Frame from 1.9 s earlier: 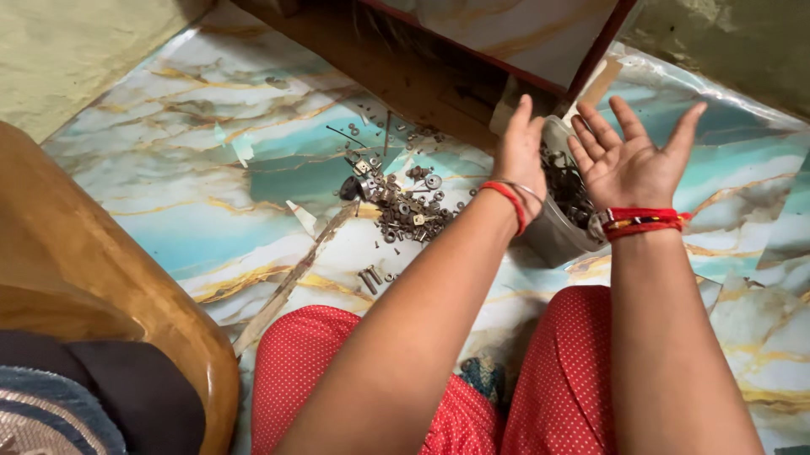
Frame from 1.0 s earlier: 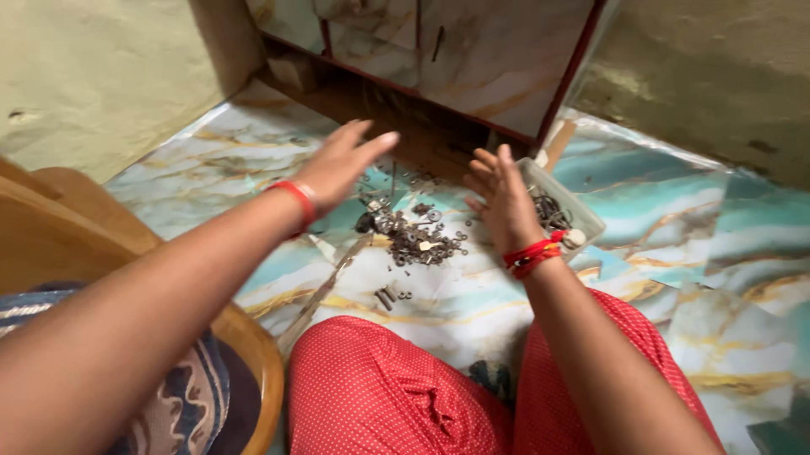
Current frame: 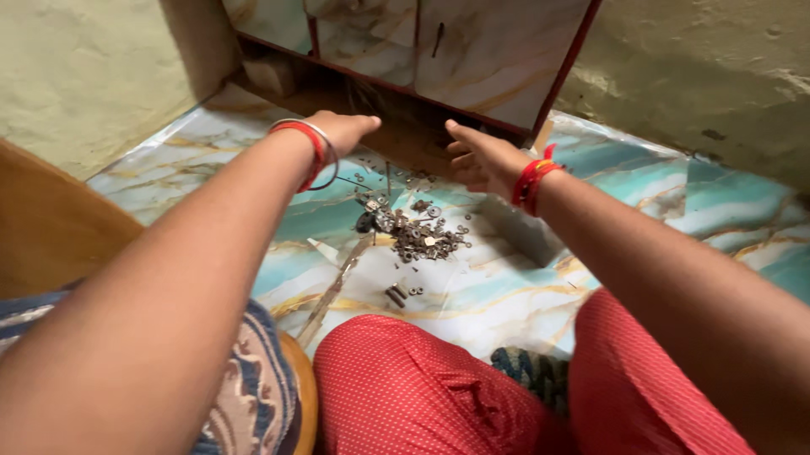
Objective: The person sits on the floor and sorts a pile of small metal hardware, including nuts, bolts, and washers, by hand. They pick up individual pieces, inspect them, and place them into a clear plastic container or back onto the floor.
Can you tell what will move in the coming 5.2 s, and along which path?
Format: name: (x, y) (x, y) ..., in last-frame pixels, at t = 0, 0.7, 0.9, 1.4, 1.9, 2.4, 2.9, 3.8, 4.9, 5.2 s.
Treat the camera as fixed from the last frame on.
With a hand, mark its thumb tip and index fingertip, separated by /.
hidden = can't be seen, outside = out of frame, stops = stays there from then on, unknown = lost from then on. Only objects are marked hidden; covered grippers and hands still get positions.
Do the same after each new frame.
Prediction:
left hand: (376, 121)/(348, 134) (432, 155)/(410, 156) (429, 142)/(403, 152) (387, 160)/(354, 173) (388, 186)/(356, 204) (385, 191)/(366, 204) (378, 203)/(356, 204) (405, 215)/(403, 206) (423, 212)/(437, 217) (403, 193)/(405, 209)
right hand: (452, 125)/(450, 150) (442, 144)/(450, 162) (440, 151)/(448, 166) (436, 156)/(441, 168) (453, 161)/(447, 166) (467, 173)/(458, 174) (473, 187)/(467, 188) (439, 230)/(439, 215) (441, 225)/(442, 211) (431, 233)/(435, 221)

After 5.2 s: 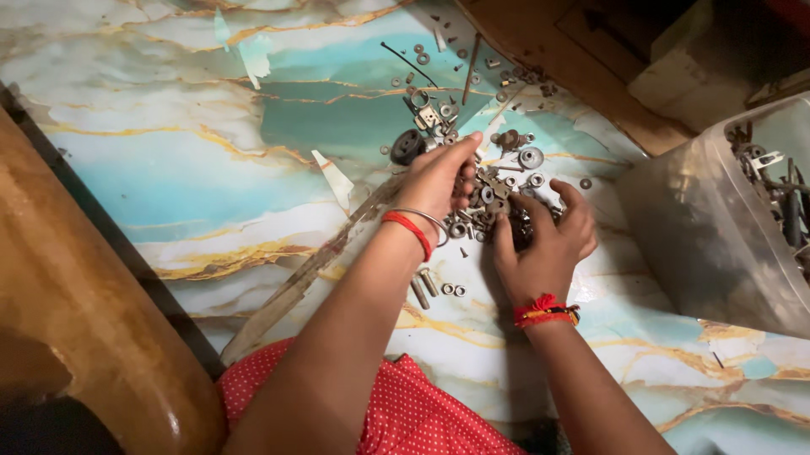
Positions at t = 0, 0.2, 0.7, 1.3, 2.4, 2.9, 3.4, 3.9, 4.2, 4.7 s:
round grooved metal disc: hidden (500, 202) (500, 202) hidden (499, 193) (497, 184) (460, 154) (466, 164) (469, 170) (474, 179)
small shiny metal bracket: hidden hidden hidden hidden hidden hidden hidden hidden (607, 168) (619, 143)
left hand: (476, 136)/(471, 163) (464, 131)/(465, 152) (494, 161)/(494, 180) (489, 162)/(492, 161) (497, 182)/(504, 181) (493, 175)/(498, 168) (471, 129)/(472, 135) (487, 139)/(483, 147) (485, 128)/(485, 138) (502, 139)/(508, 147)
right hand: (501, 219)/(514, 200) (498, 223)/(512, 201) (507, 224)/(513, 218) (514, 207)/(527, 191) (507, 215)/(508, 200) (538, 215)/(537, 197) (499, 207)/(505, 188) (509, 204)/(513, 192) (614, 184)/(607, 177) (601, 167)/(600, 177)

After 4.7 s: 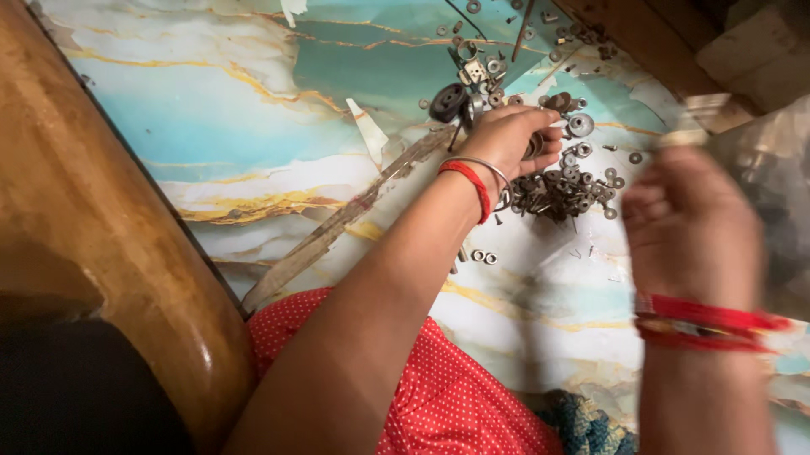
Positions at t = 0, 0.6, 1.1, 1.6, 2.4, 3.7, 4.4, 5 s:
round grooved metal disc: (533, 145) (530, 142) (526, 131) (502, 115) (505, 137) hidden hidden (491, 123)
tarnished key: hidden (523, 170) (517, 156) (495, 142) hidden hidden hidden (480, 149)
small shiny metal bracket: (696, 120) hidden hidden hidden hidden hidden hidden outside
left hand: (553, 112)/(558, 121) (539, 107)/(550, 115) (531, 98)/(542, 106) (505, 80)/(515, 87) (504, 153)/(511, 127) (535, 145)/(520, 147) (501, 99)/(513, 109) (481, 90)/(510, 94)
right hand: (671, 146)/(668, 156) (672, 172)/(702, 147) (687, 167)/(710, 150) (712, 162)/(726, 154) (543, 177)/(552, 165) (515, 180)/(573, 134) outside outside

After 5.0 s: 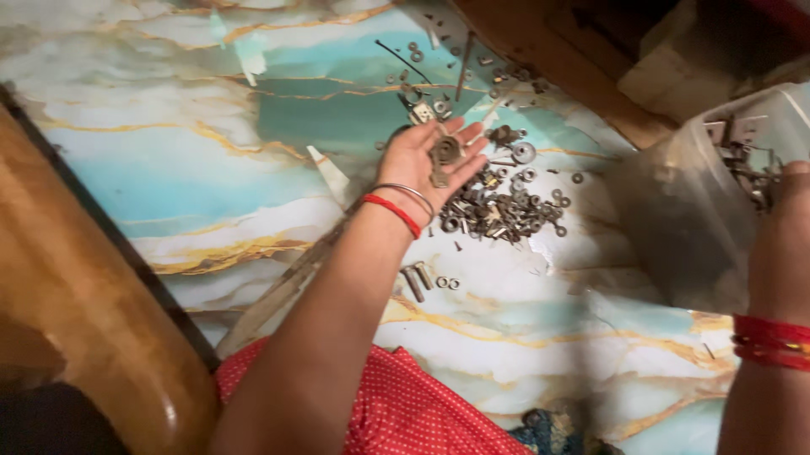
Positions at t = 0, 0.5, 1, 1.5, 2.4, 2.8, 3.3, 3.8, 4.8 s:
round grooved metal disc: (445, 150) (452, 152) (445, 152) (443, 154) (476, 166) (474, 162) (470, 160) (468, 162) (466, 154)
tarnished key: (438, 174) (442, 175) (437, 174) (455, 176) (475, 194) (477, 193) (480, 191) (555, 191) hidden
shiny silver key: (443, 131) (447, 129) (440, 130) (455, 149) (490, 175) (461, 180) (475, 189) (530, 196) hidden
left hand: (432, 122)/(459, 123) (432, 117)/(468, 121) (431, 116)/(460, 122) (430, 102)/(492, 94) (447, 83)/(537, 115) (440, 85)/(525, 108) (431, 95)/(494, 107) (442, 109)/(480, 126) (445, 109)/(478, 128)

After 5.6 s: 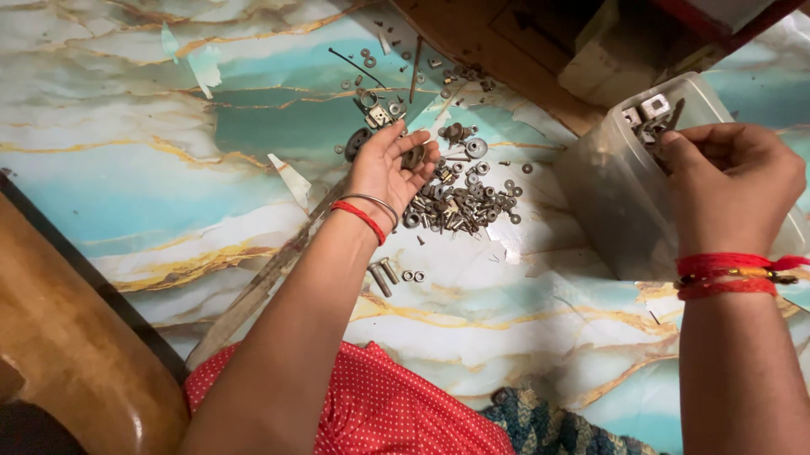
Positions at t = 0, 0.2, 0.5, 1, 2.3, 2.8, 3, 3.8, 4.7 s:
round grooved metal disc: (413, 155) (412, 155) (398, 153) (396, 162) hidden (441, 203) (436, 195) hidden hidden
left hand: (398, 122)/(424, 138) (398, 121)/(425, 137) (387, 119)/(408, 129) (383, 130)/(396, 132) (444, 157)/(449, 172) (454, 165)/(468, 193) (445, 163)/(457, 181) (442, 170)/(430, 193) (396, 193)/(401, 187)
right hand: (673, 134)/(682, 139) (677, 133)/(686, 135) (676, 136)/(690, 138) (693, 135)/(714, 126) (475, 235)/(481, 224) (469, 212)/(473, 202) (477, 232)/(484, 222) (458, 251)/(461, 239) (510, 221)/(498, 218)

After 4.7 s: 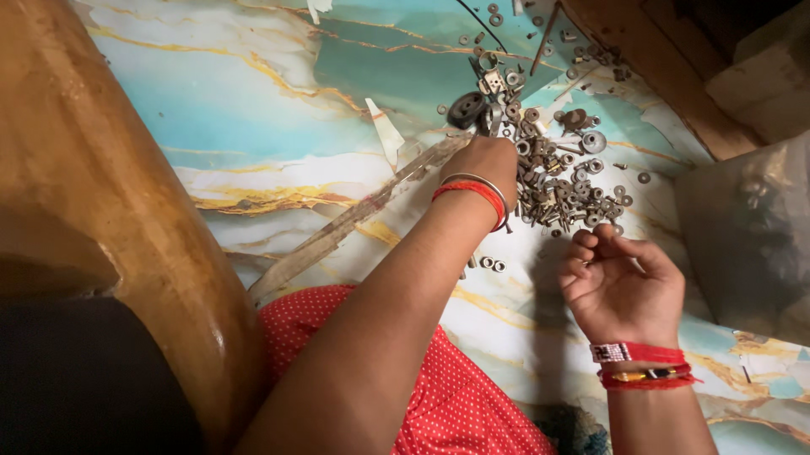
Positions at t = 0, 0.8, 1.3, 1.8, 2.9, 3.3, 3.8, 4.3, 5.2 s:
dark bolt with nut: hidden (513, 159) hidden hidden (529, 130) (457, 176) (466, 182) (479, 190) (474, 184)
left hand: (494, 179)/(499, 173) (473, 160)/(475, 149) (511, 171)/(525, 162) (509, 168)/(519, 166) (526, 141)/(526, 127) (528, 149)/(532, 130) (590, 156)/(573, 129) (476, 216)/(456, 196) (465, 219)/(448, 197)
right hand: (625, 241)/(611, 234) (591, 244)/(578, 252) (589, 238)/(579, 251) (588, 237)/(579, 253) (587, 236)/(576, 251) (585, 233)/(575, 251) (592, 232)/(576, 254) stops

